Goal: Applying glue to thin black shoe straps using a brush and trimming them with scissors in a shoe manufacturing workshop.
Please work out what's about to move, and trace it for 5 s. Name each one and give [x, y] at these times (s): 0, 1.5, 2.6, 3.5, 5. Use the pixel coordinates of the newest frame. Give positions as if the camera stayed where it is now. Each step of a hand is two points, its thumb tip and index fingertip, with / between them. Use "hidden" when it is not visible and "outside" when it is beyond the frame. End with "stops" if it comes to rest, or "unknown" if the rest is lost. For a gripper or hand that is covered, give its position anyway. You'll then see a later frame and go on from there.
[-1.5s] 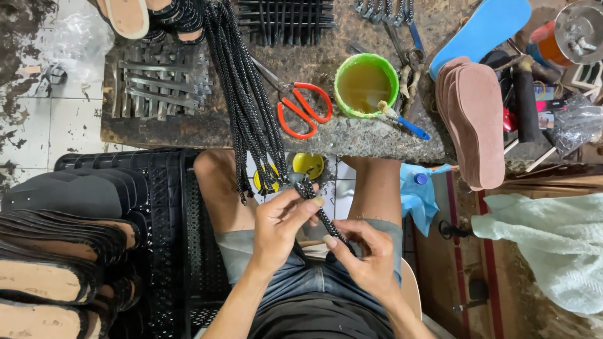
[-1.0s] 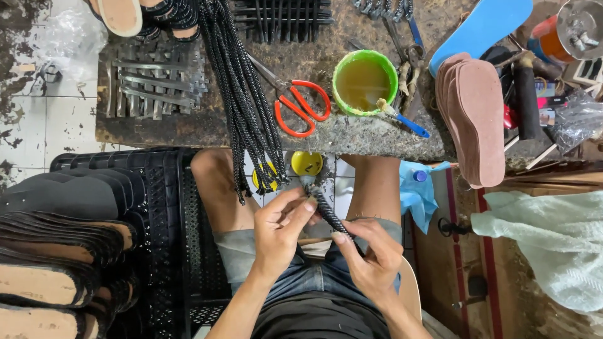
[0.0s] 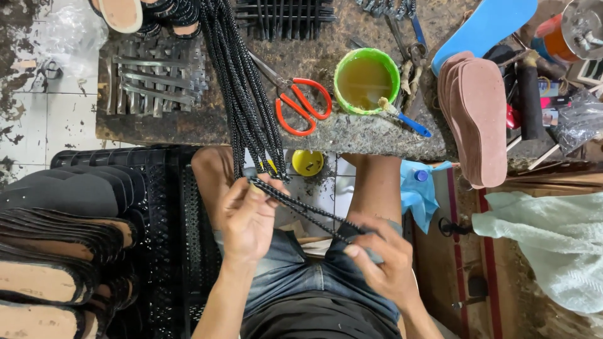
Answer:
red-handled scissors: [289, 89] [289, 89] [289, 89] [286, 91] [326, 236]
black braided strap: [306, 209] [283, 200] [332, 223] [268, 183] [308, 210]
left hand: [260, 192]/[263, 188] [235, 172]/[231, 162] [324, 218]/[330, 211] [267, 191]/[265, 180] [305, 215]/[304, 208]
right hand: [346, 252]/[349, 250] [339, 243]/[345, 243] [336, 234]/[349, 219] [296, 127]/[294, 99] [339, 248]/[315, 258]

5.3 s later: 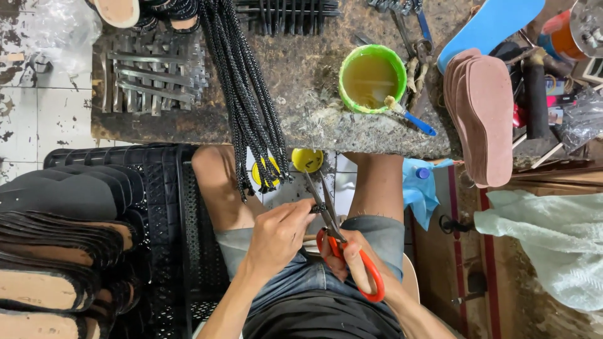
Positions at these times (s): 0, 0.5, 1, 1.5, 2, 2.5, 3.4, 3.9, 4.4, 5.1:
red-handled scissors: [337, 237] [332, 179] [295, 91] stops
blue-handled glue brush: [411, 117] [411, 117] [411, 117] [417, 116] [411, 89] [417, 128] [427, 201] [410, 201] [427, 230] [422, 244]
black braided strap: [316, 208] [311, 197] [307, 186] [302, 175] [324, 207] [314, 215] [309, 246] [312, 182] [288, 138] [288, 136]
left hand: [314, 214]/[311, 207] [284, 160]/[282, 154] [287, 75]/[271, 73] [314, 143]/[310, 140] [332, 192]/[328, 178] [328, 193]/[323, 177] [335, 218]/[340, 198] [314, 160]/[306, 148] [327, 172]/[327, 164] [333, 173]/[321, 194]
right hand: [348, 242]/[333, 264] [323, 184]/[330, 194] [328, 128]/[333, 120] [420, 107]/[407, 108] [383, 86]/[391, 77] [390, 129]/[394, 127] [380, 195]/[389, 186] [381, 217]/[406, 172] [391, 221]/[400, 206] [380, 223]/[385, 213]

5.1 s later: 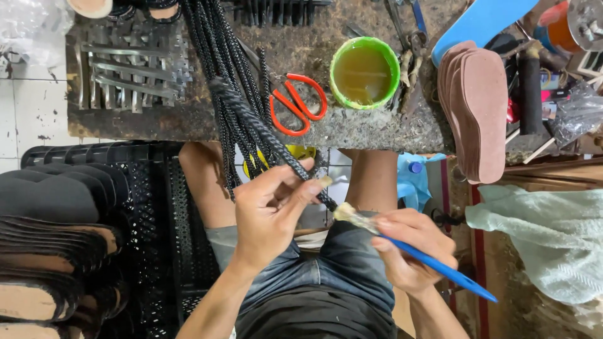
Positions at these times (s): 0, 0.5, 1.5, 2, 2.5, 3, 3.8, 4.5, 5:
blue-handled glue brush: [413, 251] [409, 226] [404, 115] [404, 115] [404, 115] [404, 115] [404, 115] [425, 118] [448, 215]
black braided strap: [274, 144] [265, 141] [290, 131] [385, 123] hidden hidden hidden hidden hidden
black braided strap: [264, 91] [264, 91] [264, 91] [264, 91] [264, 91] [264, 91] [265, 88] [320, 174] [326, 253]
left hand: [322, 184]/[309, 205] [310, 173]/[301, 194] [324, 168]/[321, 159] [376, 177]/[369, 162] [384, 157]/[380, 147] [373, 150]/[371, 141] [290, 79]/[272, 85] [331, 166]/[325, 150] [353, 222]/[357, 195]
right hand: [370, 234]/[376, 223] [370, 216]/[373, 210] [396, 135]/[395, 144] [375, 144]/[387, 128] unknown

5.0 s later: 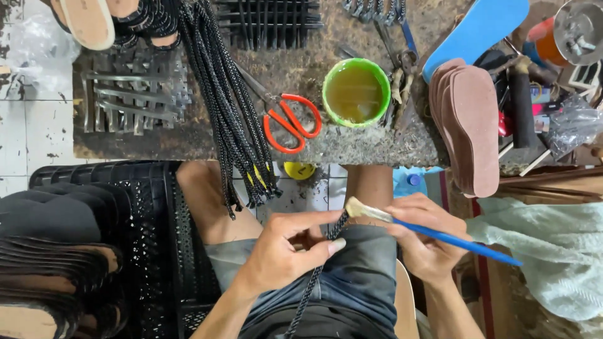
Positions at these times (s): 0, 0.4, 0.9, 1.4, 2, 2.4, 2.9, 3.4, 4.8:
blue-handled glue brush: [432, 234] [436, 233] [433, 219] [389, 224] [391, 250] [395, 243] [396, 126] stops
black braided strap: [318, 270] [304, 268] [309, 238] [304, 168] [271, 139] [254, 138] [280, 148] [347, 135] hidden
left hand: [338, 243]/[342, 215] [328, 241]/[336, 213] [318, 215]/[318, 190] [329, 201]/[331, 198] [313, 187]/[313, 181] [302, 177]/[301, 179] [311, 178]/[310, 177] [352, 175]/[346, 168] [318, 186]/[316, 170]
right hand: [391, 225]/[396, 212] [388, 220]/[393, 209] [401, 203]/[406, 189] [356, 229]/[380, 198] [356, 239]/[364, 229] [356, 229]/[359, 222] [398, 119]/[381, 132] [341, 155]/[350, 144] [287, 161]/[276, 139]

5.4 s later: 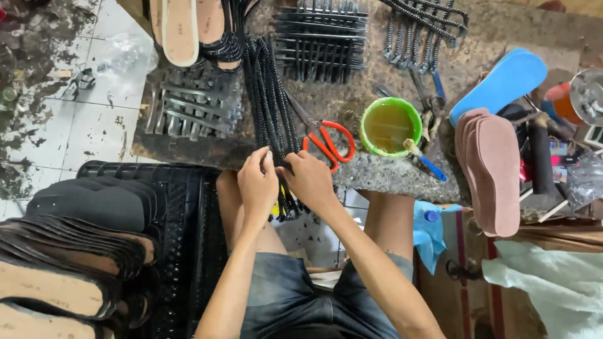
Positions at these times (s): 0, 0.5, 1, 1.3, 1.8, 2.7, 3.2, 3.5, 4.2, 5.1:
black braided strap: hidden [286, 157] [319, 220] [339, 264] [358, 271] [358, 258] [354, 267] [359, 271] [328, 257] [317, 250]
left hand: [268, 153]/[269, 149] [274, 137]/[289, 152] [317, 179]/[316, 172] [329, 213]/[315, 187] [354, 276]/[352, 260] [337, 255]/[339, 241] [343, 266]/[349, 247] [345, 271]/[352, 258] [289, 233]/[293, 230] [276, 219]/[271, 211]
right hand: [282, 171]/[288, 163] [297, 186]/[301, 185] [342, 294]/[341, 292] [391, 326]/[377, 309] [367, 282]/[370, 267] [366, 285]/[370, 275] [364, 287]/[365, 276] [365, 286]/[367, 275] [370, 301]/[374, 296] [366, 301]/[373, 292]

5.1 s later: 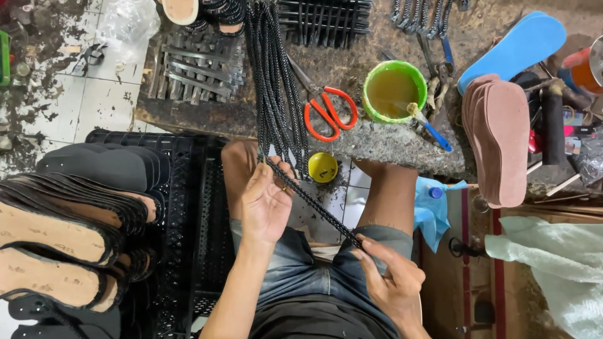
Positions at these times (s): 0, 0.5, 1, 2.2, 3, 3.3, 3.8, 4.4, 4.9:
red-handled scissors: [318, 95] [318, 95] [318, 95] [317, 102] [349, 231] [354, 223] [347, 213] [322, 92] [330, 79]
black braided strap: [311, 202] [312, 199] [336, 205] [294, 169] [317, 195] [328, 200] [324, 191] [298, 80] hidden
left hand: [271, 171]/[266, 163] [266, 166]/[268, 157] [324, 213]/[320, 188] [296, 182]/[290, 172] [318, 201]/[318, 191] [324, 204]/[326, 197] [323, 199]/[324, 185] [312, 85]/[302, 99] [299, 83]/[294, 78]
right hand: [359, 254]/[366, 245] [360, 246]/[365, 243] [354, 224]/[366, 214] [331, 131]/[332, 106] [370, 246]/[338, 262] [372, 242]/[337, 251] [355, 220]/[347, 250] [321, 118]/[329, 101] [442, 112]/[423, 120]

